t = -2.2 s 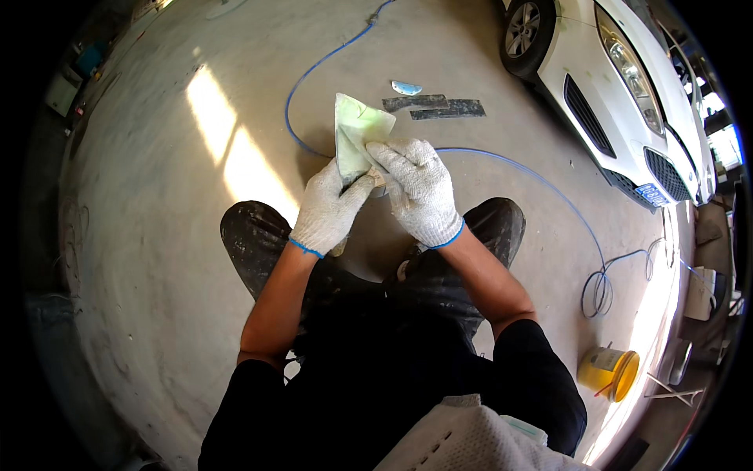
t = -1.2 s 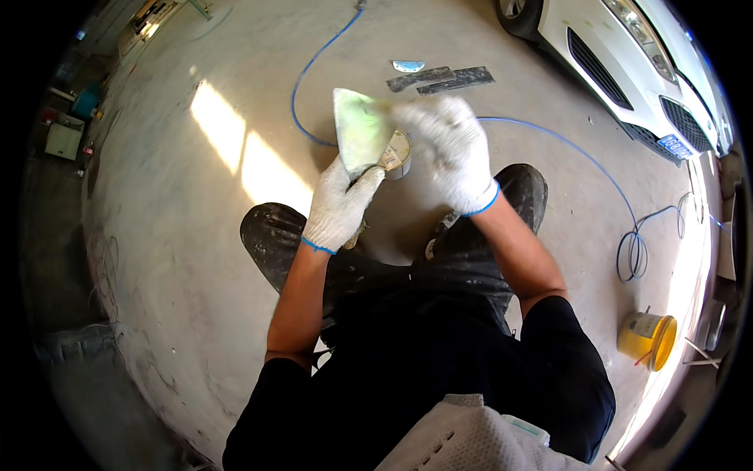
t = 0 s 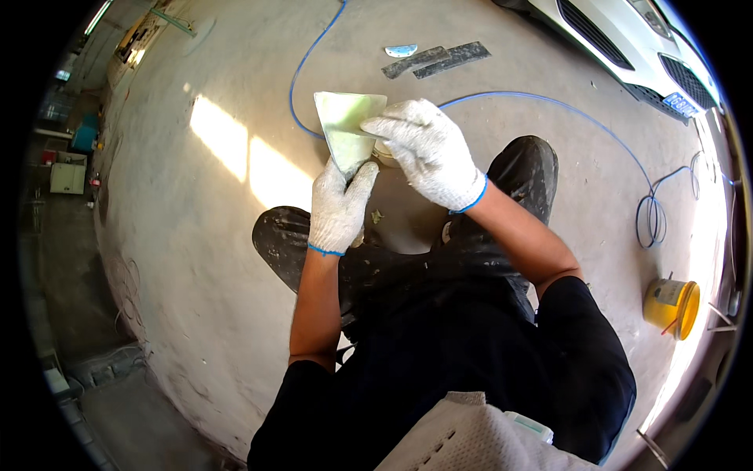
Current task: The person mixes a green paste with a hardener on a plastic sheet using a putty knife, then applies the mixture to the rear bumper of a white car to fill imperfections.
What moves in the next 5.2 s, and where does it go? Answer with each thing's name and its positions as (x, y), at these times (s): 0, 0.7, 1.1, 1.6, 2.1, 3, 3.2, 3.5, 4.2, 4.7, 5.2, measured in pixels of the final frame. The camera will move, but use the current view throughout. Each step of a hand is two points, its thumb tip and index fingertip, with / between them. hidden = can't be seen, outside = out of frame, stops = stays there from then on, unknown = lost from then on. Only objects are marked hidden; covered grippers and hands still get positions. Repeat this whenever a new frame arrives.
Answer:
triangular putty knife: (347, 127) (341, 124) (347, 126) (352, 125) (366, 114) (369, 123) (371, 135) (365, 136) (347, 123) (354, 127) (346, 122)
flat rectangular filler spreader: (371, 133) hidden hidden (400, 96) (384, 114) (405, 160) (410, 127) (398, 91) (374, 129) (372, 120) hidden
left hand: (373, 171)/(369, 157) (371, 165)/(366, 158) (376, 163)/(370, 149) (376, 162)/(374, 152) (390, 154)/(384, 145) (358, 159)/(345, 119) (367, 164)/(357, 134) (371, 161)/(373, 162) (369, 158)/(368, 157) (377, 163)/(375, 159) (369, 161)/(369, 158)
right hand: (396, 138)/(373, 118) (395, 145)/(372, 124) (405, 127)/(386, 104) (412, 103)/(394, 84) (411, 116)/(394, 102) (396, 110)/(382, 104) (415, 91)/(402, 78) (413, 89)/(402, 78) (394, 128)/(372, 114) (391, 127)/(373, 112) (397, 119)/(372, 103)

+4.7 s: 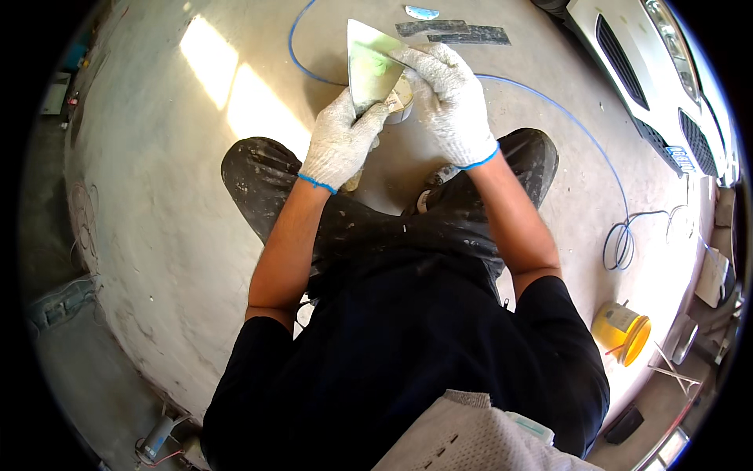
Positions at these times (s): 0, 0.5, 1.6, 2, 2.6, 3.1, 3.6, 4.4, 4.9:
triangular putty knife: (371, 65) (365, 57) (381, 55) (366, 53) (380, 57) (367, 51) (381, 84) (367, 65) (377, 67)
flat rectangular filler spreader: (398, 61) hidden (424, 38) (432, 38) (442, 39) (449, 39) (436, 77) hidden hidden
left hand: (386, 109)/(383, 104) (378, 105)/(377, 102) (390, 105)/(387, 104) (382, 100)/(381, 95) (389, 105)/(387, 102) (378, 103)/(375, 88) (370, 121)/(369, 81) (382, 114)/(382, 107) (389, 116)/(388, 116)
right hand: (416, 74)/(403, 52) (426, 68)/(407, 43) (441, 59)/(428, 34) (430, 80)/(414, 53) (428, 65)/(420, 45) (455, 45)/(445, 32) (462, 43)/(446, 25) (427, 88)/(417, 60) (428, 73)/(424, 49)

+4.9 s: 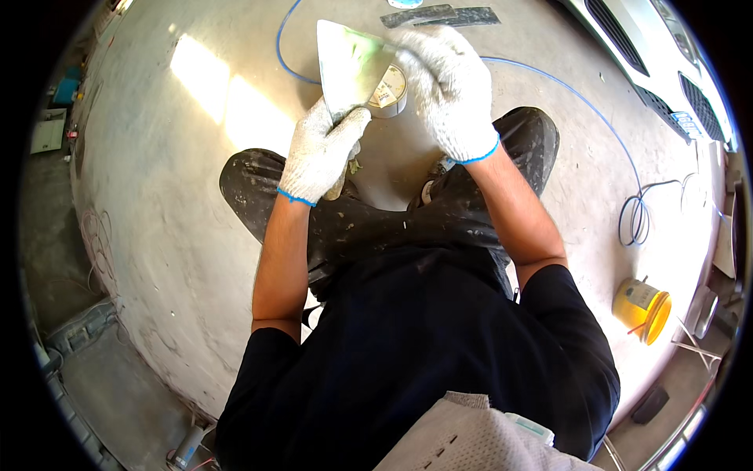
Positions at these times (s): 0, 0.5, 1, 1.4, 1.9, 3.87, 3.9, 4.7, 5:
triangular putty knife: (349, 65) (343, 59) (345, 59) (353, 60) (336, 65) (312, 73) (317, 79) (314, 82) (372, 129)
flat rectangular filler spreader: hidden (417, 50) (376, 61) (396, 49) (418, 38) (401, 68) (405, 64) (399, 77) (403, 76)
left hand: (369, 113)/(369, 112) (362, 107)/(361, 103) (364, 107)/(364, 103) (372, 108)/(371, 105) (361, 110)/(356, 91) (349, 121)/(346, 126) (351, 126)/(348, 131) (338, 115)/(335, 125) (371, 162)/(365, 154)
right hand: (400, 64)/(390, 40) (415, 47)/(403, 25) (397, 69)/(382, 45) (400, 59)/(387, 39) (428, 40)/(424, 27) (422, 64)/(409, 52) (424, 61)/(411, 49) (419, 72)/(408, 59) (418, 67)/(407, 59)

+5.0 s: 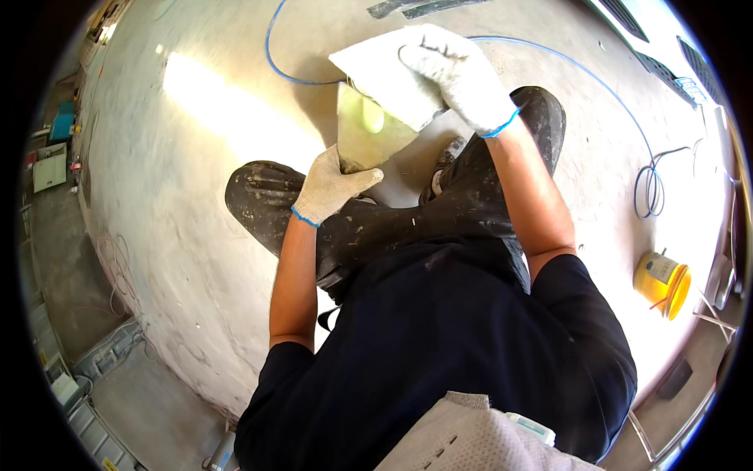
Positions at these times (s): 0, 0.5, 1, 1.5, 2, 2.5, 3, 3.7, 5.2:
triangular putty knife: (367, 131) (345, 114) (299, 80) (300, 78) (251, 99) (239, 182) (231, 196) (154, 127) hidden
flat rectangular filler spreader: (388, 74) (400, 92) (407, 62) (330, 67) (342, 84) (545, 118) (483, 44) outside hidden
left hand: (371, 164)/(363, 157) (370, 156)/(364, 138) (334, 114)/(327, 108) (332, 112)/(321, 100) (280, 129)/(267, 117) (252, 204)/(247, 200) (237, 206)/(237, 198) (161, 140)/(165, 142) unknown
right hand: (402, 62)/(390, 55) (401, 62)/(388, 50) (421, 61)/(416, 49) (363, 82)/(331, 69) (374, 84)/(354, 71) (545, 88)/(532, 94) (554, 90)/(560, 102) outside unknown

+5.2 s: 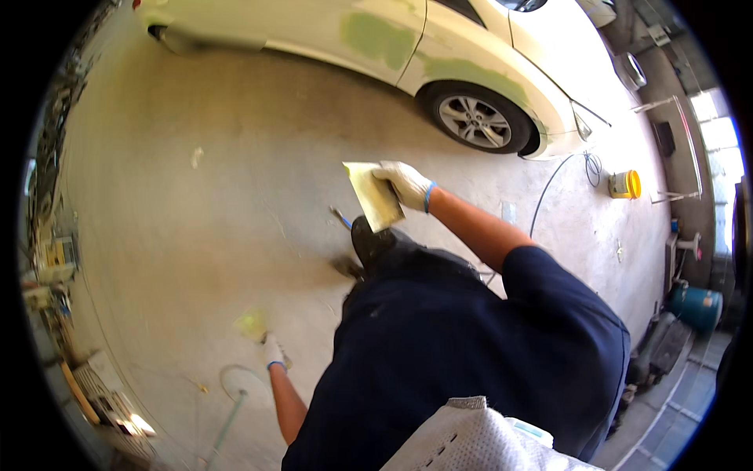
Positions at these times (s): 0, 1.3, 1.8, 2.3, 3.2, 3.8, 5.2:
triangular putty knife: (253, 326) (125, 187) (114, 151) (105, 136) (98, 115) (100, 61) outside
flat rectangular filler spreader: (373, 194) (154, 79) (142, 57) (124, 55) (114, 40) (118, 22) outside
left hand: (273, 334)/(275, 340) (131, 195)/(131, 198) (116, 154)/(116, 158) (102, 142)/(102, 144) (102, 111)/(101, 114) (102, 62)/(101, 64) outside
right hand: (377, 176)/(370, 181) (157, 69)/(158, 74) (142, 48)/(145, 52) (125, 49)/(126, 53) (115, 36)/(115, 38) (121, 18)/(120, 20) outside

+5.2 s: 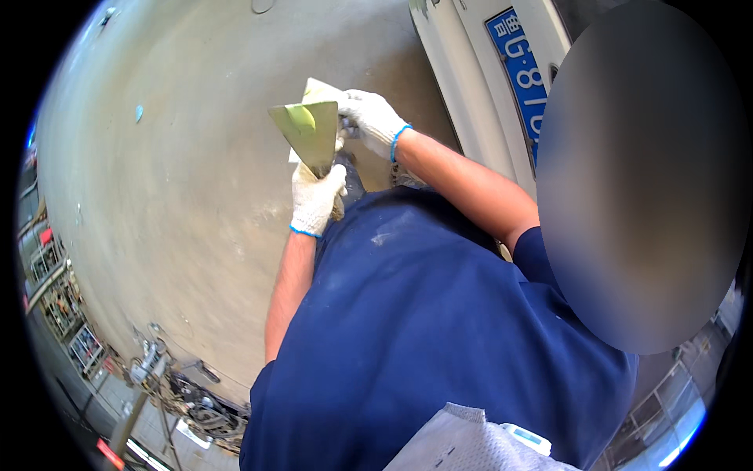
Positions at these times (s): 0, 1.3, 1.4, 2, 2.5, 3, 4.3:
triangular putty knife: (309, 133) (325, 49) (321, 38) (284, 28) outside outside outside
flat rectangular filler spreader: (322, 97) (340, 65) (335, 53) (291, 37) outside outside hidden
white car tailgate: (529, 65) (558, 160) (563, 160) (597, 166) (624, 191) (624, 191) (722, 215)
left hand: (340, 169)/(338, 147) (326, 81)/(331, 78) (319, 69)/(325, 66) (286, 47)/(290, 45) (309, 2)/(312, 0) outside outside
right hand: (335, 102)/(338, 106) (500, 158)/(505, 154) (499, 157)/(503, 154) (516, 243)/(521, 239) (434, 132)/(435, 131) (523, 43)/(528, 48) (674, 38)/(683, 56)

